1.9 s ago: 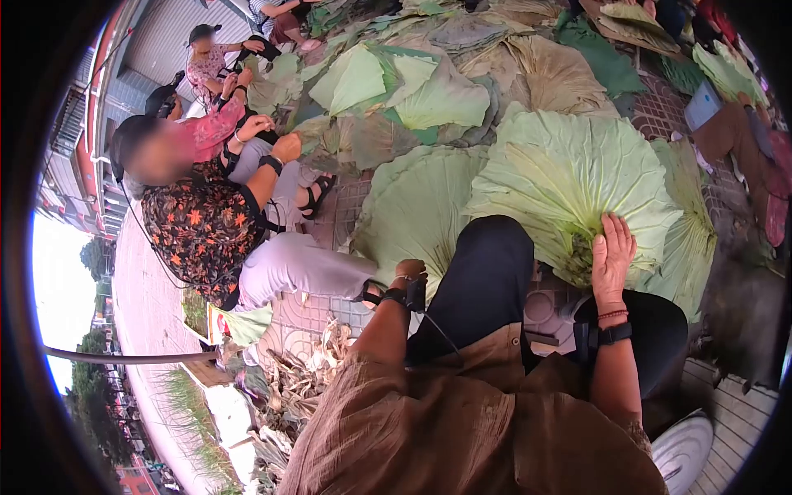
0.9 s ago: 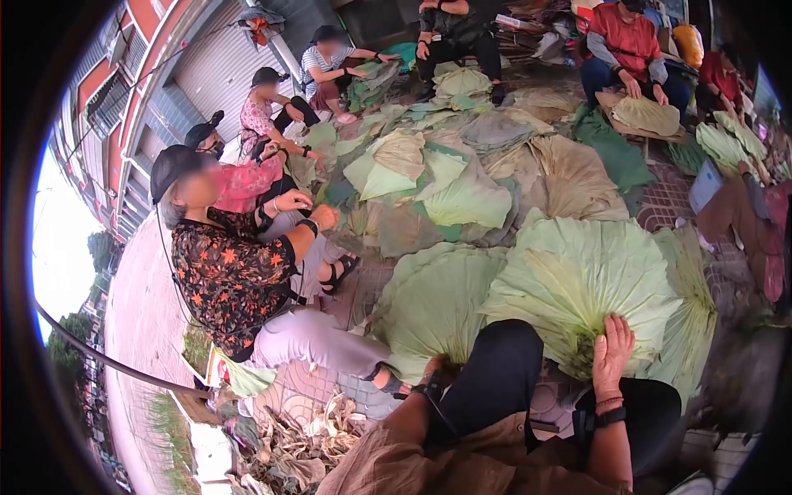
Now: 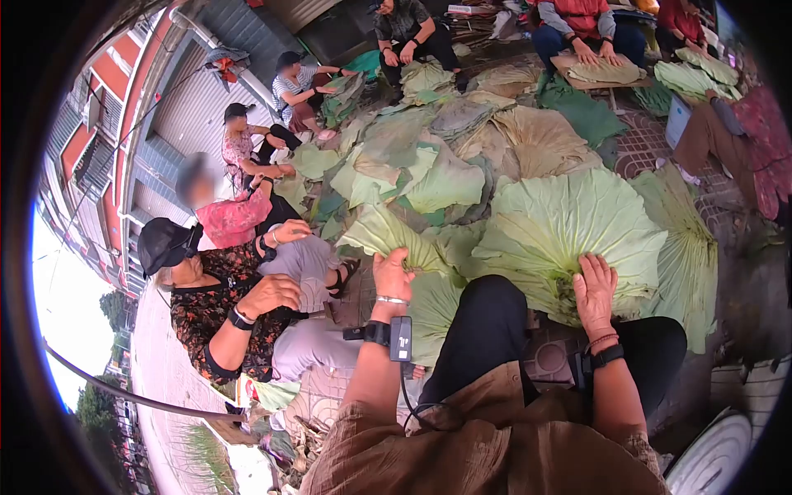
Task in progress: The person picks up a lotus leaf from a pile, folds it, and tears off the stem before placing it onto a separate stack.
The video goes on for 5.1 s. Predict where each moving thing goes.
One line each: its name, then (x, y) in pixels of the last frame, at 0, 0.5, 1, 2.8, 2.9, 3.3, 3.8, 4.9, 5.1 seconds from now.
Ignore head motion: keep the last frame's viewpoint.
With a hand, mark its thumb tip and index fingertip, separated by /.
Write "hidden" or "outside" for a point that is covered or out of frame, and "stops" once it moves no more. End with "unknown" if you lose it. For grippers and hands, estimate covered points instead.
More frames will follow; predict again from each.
large ragged green lotus leaf: (390, 238) (465, 106) (575, 185) (518, 220) stops
small pale green lotus leaf: hidden hidden (454, 275) (420, 254) (409, 228) (530, 143) (615, 223) (608, 224) (604, 216)
left hand: (404, 248)/(392, 248) (477, 138)/(476, 119) (561, 225)/(563, 224) (426, 261)/(424, 254) (415, 228)/(415, 223) (524, 151)/(533, 148) (584, 218)/(587, 225) (581, 231)/(579, 235) (569, 228)/(562, 225)
right hand: (577, 276)/(583, 257) (578, 277)/(586, 258) (578, 276)/(587, 257) (557, 276)/(564, 253) (559, 275)/(567, 253) (561, 276)/(568, 253) (564, 275)/(571, 260) (586, 265)/(596, 247) (584, 267)/(594, 248)

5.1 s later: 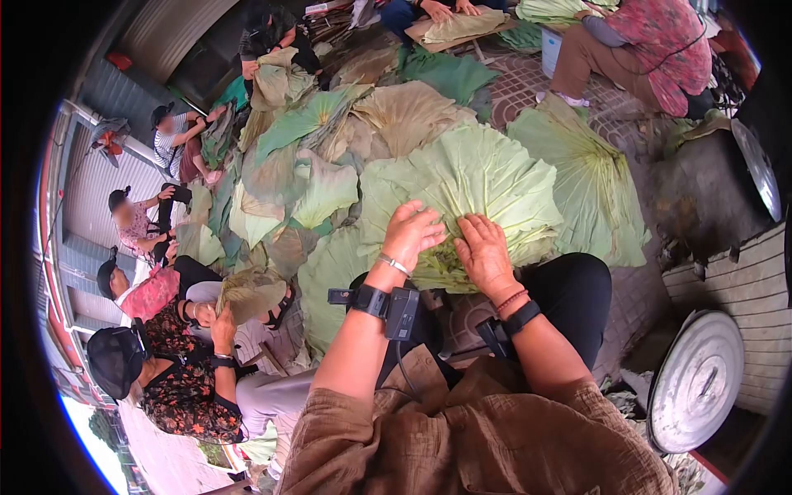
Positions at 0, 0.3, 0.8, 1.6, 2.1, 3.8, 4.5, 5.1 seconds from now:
rounded pale green lotus leaf: (332, 272) (332, 272) (332, 272) (328, 299) (297, 308) (325, 300) (253, 266) (429, 135)
left hand: (427, 209)/(423, 206) (322, 255)/(324, 252) (347, 335)/(353, 336) (395, 325)/(399, 324) (349, 322)/(353, 317) (347, 330)/(351, 326) (254, 265)/(254, 258) (398, 189)/(398, 181)

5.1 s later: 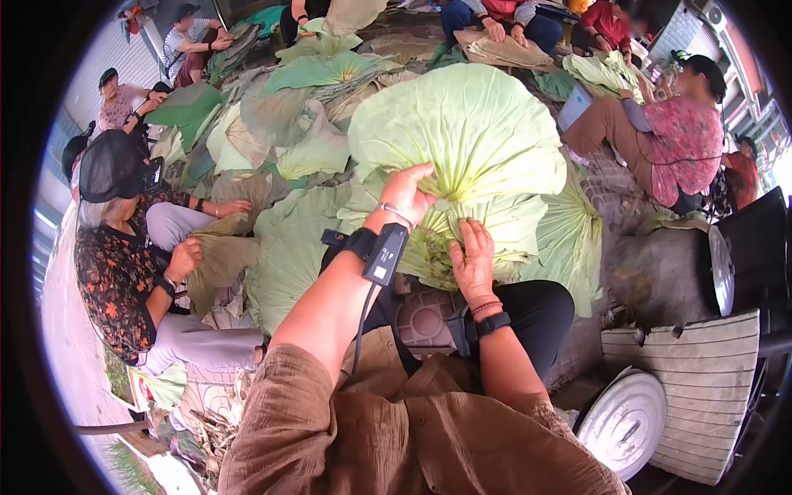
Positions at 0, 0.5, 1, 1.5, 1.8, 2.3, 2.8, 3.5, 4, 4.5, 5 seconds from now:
rounded pale green lotus leaf: (460, 134) (446, 185) (439, 186) (427, 193) (427, 193) (427, 193) (427, 193) (427, 193) hidden hidden hidden
fan-shaped green lotus leaf: (295, 247) (295, 247) (295, 247) (295, 247) (295, 247) (287, 256) (287, 244) (430, 92) (445, 180) (449, 189) (455, 191)
left hand: (428, 164)/(428, 159) (412, 204)/(411, 206) (386, 202)/(387, 205) (292, 294)/(294, 297) (325, 310)/(329, 314) (304, 290)/(310, 291) (276, 257)/(277, 258) (428, 127)/(434, 124) (469, 195)/(465, 198) (462, 216)/(468, 229) (275, 259)/(279, 258)
right hand: (455, 244)/(464, 222) (459, 241)/(469, 224) (436, 234)/(445, 214) (430, 239)/(440, 216) (428, 241)/(439, 216) (427, 241)/(438, 215) (429, 241)/(439, 214) (435, 247)/(446, 218) (444, 249)/(451, 227) (495, 237)/(503, 220) (454, 240)/(461, 222)

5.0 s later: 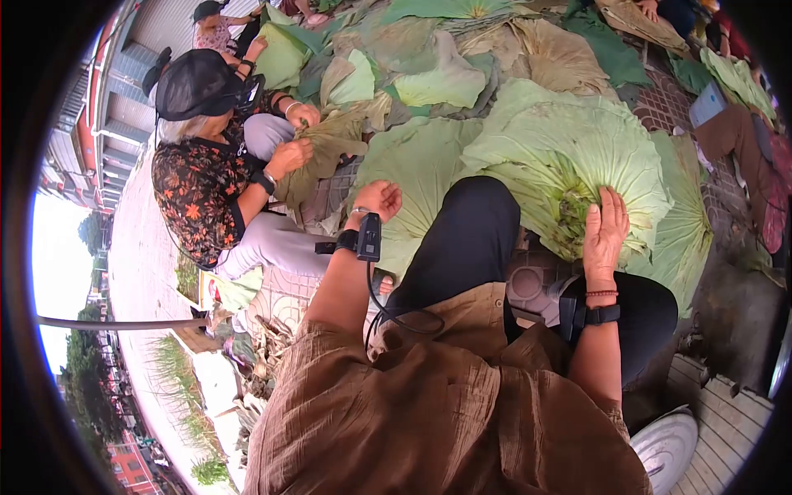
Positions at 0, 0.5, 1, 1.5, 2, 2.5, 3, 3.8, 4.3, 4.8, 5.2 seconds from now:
folded green lotus leaf: (415, 167) (415, 167) (402, 183) (394, 169) (379, 102) (562, 30) (565, 126) (561, 124) (567, 135) stops
left hand: (391, 181)/(395, 181) (427, 237)/(443, 248) (425, 234)/(432, 238) (396, 215)/(400, 218) (376, 129)/(379, 125) (575, 95)/(580, 92) (560, 161)/(557, 160) (542, 166)/(528, 155) (461, 131)/(459, 126) (413, 235)/(418, 238) (434, 230)/(447, 237)

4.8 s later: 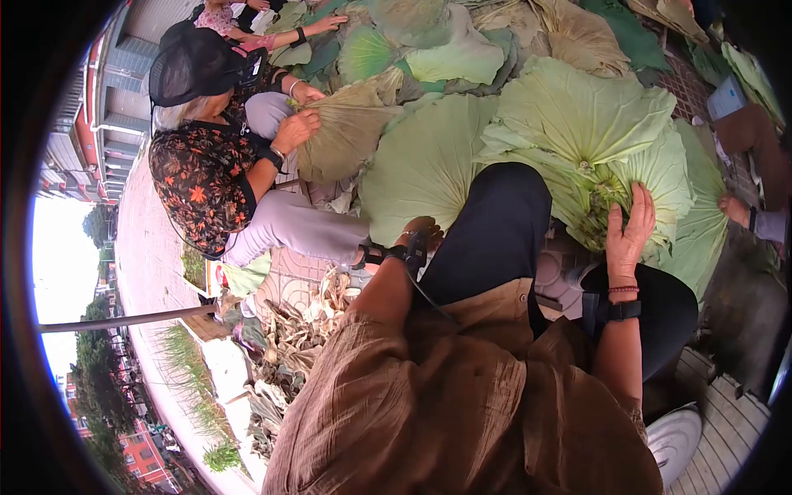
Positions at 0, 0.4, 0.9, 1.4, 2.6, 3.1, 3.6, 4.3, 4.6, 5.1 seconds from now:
broad yellow-green lotus leaf: (427, 161) (427, 161) (431, 169) (417, 152) (656, 34) (612, 129) stops
left hand: (431, 217)/(436, 220) (454, 212)/(467, 219) (451, 214)/(460, 219) (403, 189)/(420, 188) (656, 50)/(668, 54) (626, 142)/(619, 146) (639, 182)/(639, 203) (421, 207)/(422, 211) (452, 242)/(450, 237) (448, 214)/(457, 226)
right hand: (617, 206)/(635, 183) (613, 204)/(630, 183) (611, 205)/(629, 185) (614, 205)/(631, 183) (621, 212)/(642, 187) (631, 219)/(649, 199) (647, 201)/(652, 183) (617, 191)/(630, 174) (614, 189)/(627, 171) (616, 196)/(629, 176)

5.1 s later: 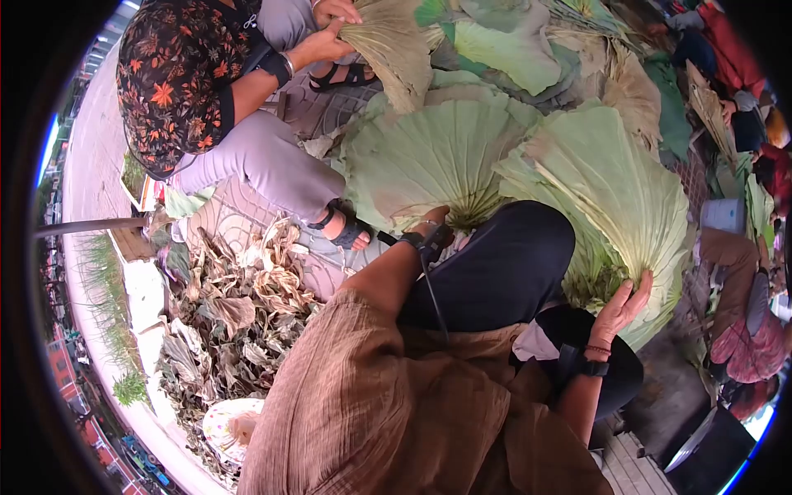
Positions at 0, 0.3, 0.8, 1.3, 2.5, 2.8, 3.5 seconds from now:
brown-tinged green lotus leaf: (433, 161) (433, 161) (432, 153) (436, 150) (718, 156) (657, 236) (661, 228)
left hand: (443, 207)/(445, 221) (443, 197)/(445, 209) (463, 206)/(444, 196) (468, 208)/(461, 180) (663, 196)/(673, 181) (620, 272)/(635, 266) (538, 166)/(543, 153)

